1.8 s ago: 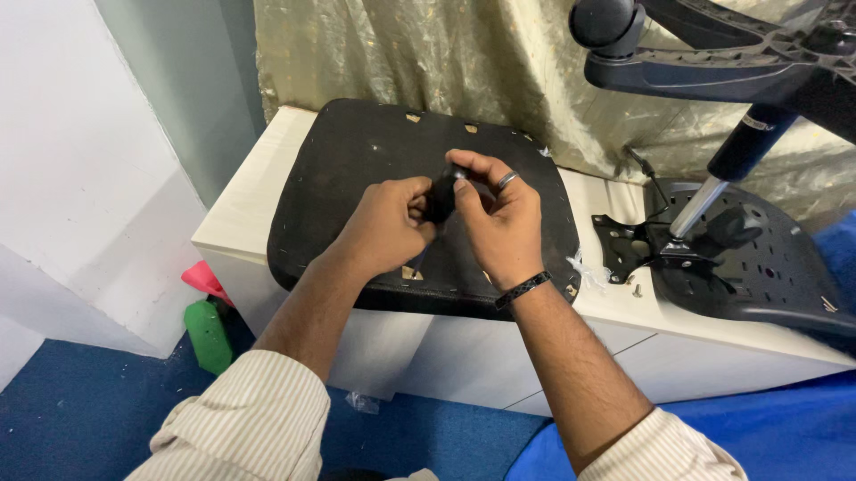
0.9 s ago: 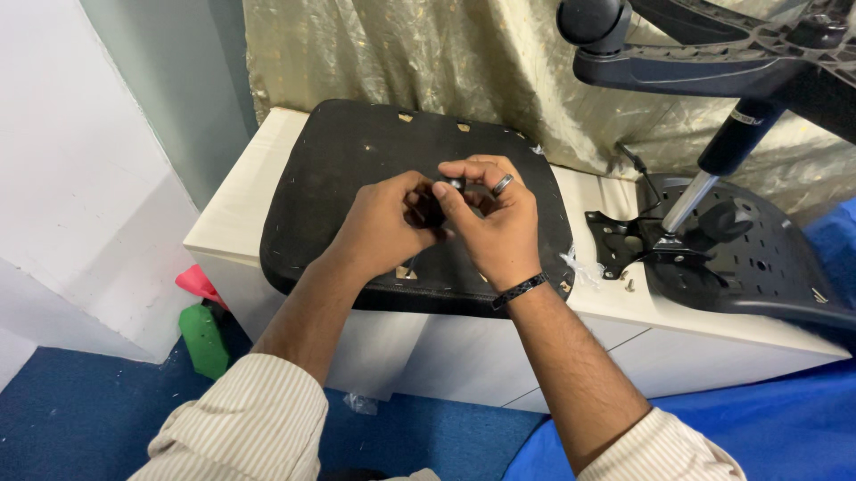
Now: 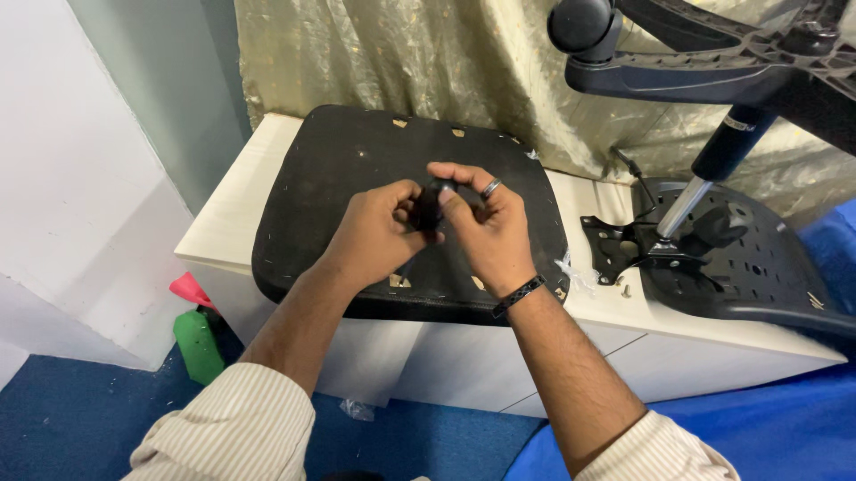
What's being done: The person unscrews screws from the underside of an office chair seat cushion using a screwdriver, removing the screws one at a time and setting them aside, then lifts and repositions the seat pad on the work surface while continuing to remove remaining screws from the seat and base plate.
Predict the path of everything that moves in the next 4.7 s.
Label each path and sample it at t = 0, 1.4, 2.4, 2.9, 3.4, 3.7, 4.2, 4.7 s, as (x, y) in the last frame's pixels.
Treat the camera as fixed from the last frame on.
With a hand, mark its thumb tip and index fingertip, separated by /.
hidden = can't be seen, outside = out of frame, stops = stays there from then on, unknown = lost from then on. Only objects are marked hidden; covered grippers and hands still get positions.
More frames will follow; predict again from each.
black-handled screwdriver: (428, 211) (435, 237) (426, 234) (432, 227) (422, 231) (423, 227) (417, 232) (433, 225)
left hand: (439, 233)/(432, 209) (409, 292)/(407, 289) (428, 264)/(433, 258) (435, 252)/(430, 239) (433, 253)/(421, 243) (425, 257)/(418, 243) (423, 255)/(426, 234) (435, 250)/(430, 236)
right hand: (444, 196)/(435, 172) (439, 210)/(447, 186) (435, 210)/(440, 189) (448, 219)/(446, 191) (429, 212)/(443, 193) (434, 212)/(440, 187) (421, 213)/(435, 185) (447, 203)/(446, 184)

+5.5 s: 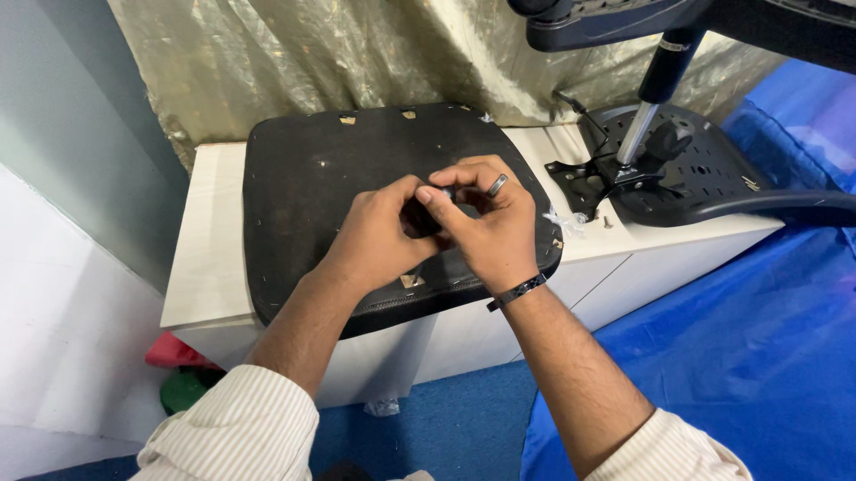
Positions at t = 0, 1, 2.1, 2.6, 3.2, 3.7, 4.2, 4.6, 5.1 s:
left hand: (444, 234)/(426, 211) (424, 237)/(427, 217) (425, 245)/(415, 228) (428, 240)/(423, 233) (436, 235)/(429, 226) (439, 244)/(417, 228) (435, 243)/(432, 211) (428, 248)/(429, 229) (434, 238)/(420, 220)
right hand: (428, 197)/(438, 184) (426, 192)/(427, 165) (424, 203)/(423, 176) (438, 195)/(435, 174) (442, 197)/(444, 166) (428, 211)/(434, 180) (428, 215)/(429, 180) (431, 213)/(432, 183) (423, 213)/(425, 190)

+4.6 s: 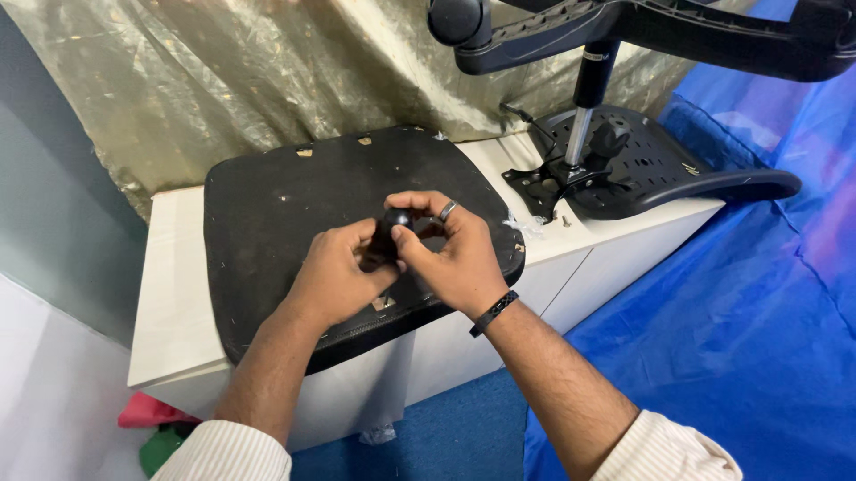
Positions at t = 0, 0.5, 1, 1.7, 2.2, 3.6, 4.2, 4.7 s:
left hand: (398, 268)/(397, 250) (402, 258)/(387, 242) (405, 255)/(387, 235) (405, 252)/(385, 243) (408, 259)/(399, 247) (404, 254)/(397, 239) (402, 246)/(386, 237) (407, 250)/(386, 234)
right hand: (395, 234)/(392, 206) (387, 235)/(386, 213) (385, 235)/(385, 211) (392, 225)/(390, 202) (403, 227)/(399, 203) (393, 225)/(390, 199) (393, 223)/(393, 194) (395, 211)/(382, 180)

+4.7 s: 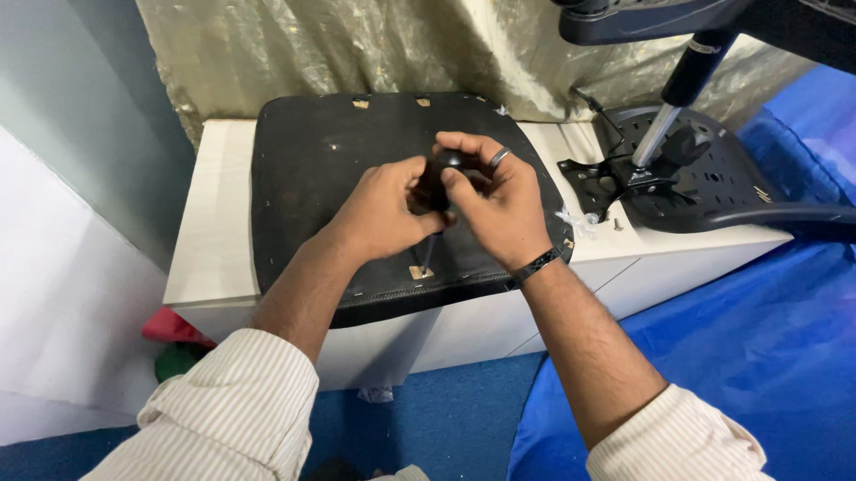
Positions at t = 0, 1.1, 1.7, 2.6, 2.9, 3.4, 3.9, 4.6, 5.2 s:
black-handled screwdriver: (437, 195) (436, 203) (436, 204) (432, 200) (434, 203) (437, 214) (435, 212) (429, 202) (438, 204)
left hand: (453, 220)/(434, 198) (447, 229)/(434, 220) (455, 224)/(444, 205) (446, 223)/(429, 201) (453, 230)/(429, 207) (422, 279)/(419, 274) (434, 258)/(425, 242) (445, 227)/(425, 210) (452, 220)/(429, 201)
right hand: (450, 176)/(443, 140) (441, 182)/(444, 149) (436, 183)/(435, 157) (436, 179)/(437, 150) (438, 180)/(438, 156) (442, 184)/(446, 156) (448, 181)/(437, 156) (432, 179)/(432, 155) (443, 184)/(442, 161)

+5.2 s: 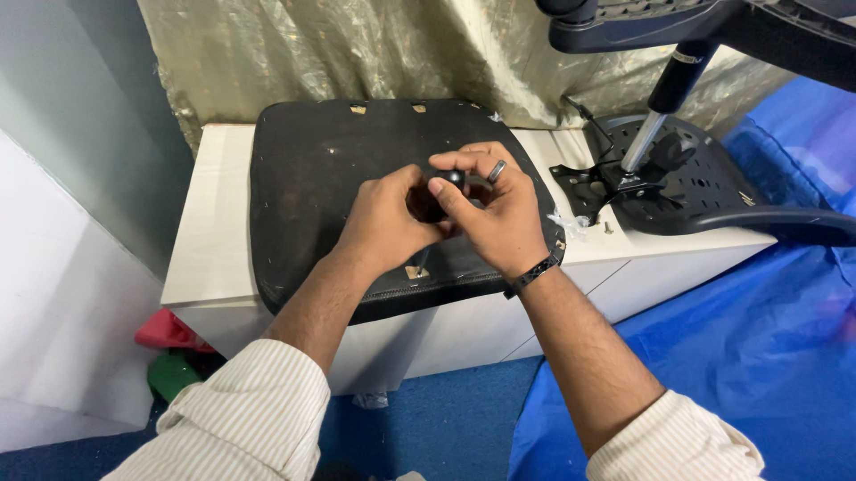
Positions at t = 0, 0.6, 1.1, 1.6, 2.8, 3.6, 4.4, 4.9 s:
left hand: (448, 223)/(426, 205) (447, 226)/(433, 215) (451, 233)/(437, 212) (447, 220)/(442, 201) (447, 237)/(431, 216) (452, 230)/(439, 210) (454, 231)/(444, 212) (448, 233)/(437, 206)
right hand: (440, 189)/(438, 166) (457, 177)/(446, 153) (446, 183)/(444, 161) (458, 176)/(452, 148) (444, 184)/(441, 164) (453, 186)/(455, 157) (460, 181)/(453, 167) (450, 186)/(447, 168)

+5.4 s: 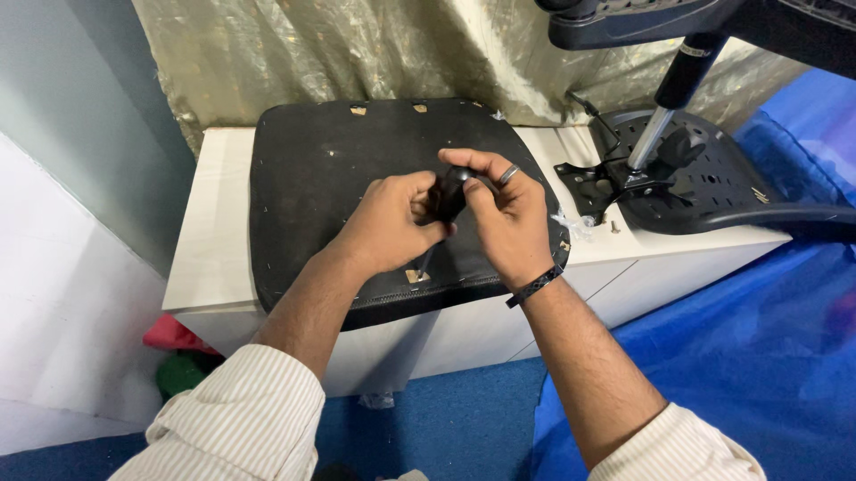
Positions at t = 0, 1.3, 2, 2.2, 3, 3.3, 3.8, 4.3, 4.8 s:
black-handled screwdriver: (445, 203) (428, 207) (429, 203) (439, 200) (433, 204) (429, 207) (430, 211) (431, 214) (425, 209)
left hand: (456, 229)/(447, 209) (449, 214)/(426, 202) (449, 213)/(430, 161) (457, 215)/(430, 145) (447, 227)/(439, 173) (447, 230)/(433, 186) (450, 229)/(431, 209) stops
right hand: (465, 184)/(448, 156) (434, 180)/(443, 163) (442, 180)/(442, 160) (451, 183)/(450, 156) (449, 186)/(441, 169) (441, 192)/(440, 169) (435, 185)/(440, 169) (439, 183)/(438, 171) (433, 186)/(431, 164)

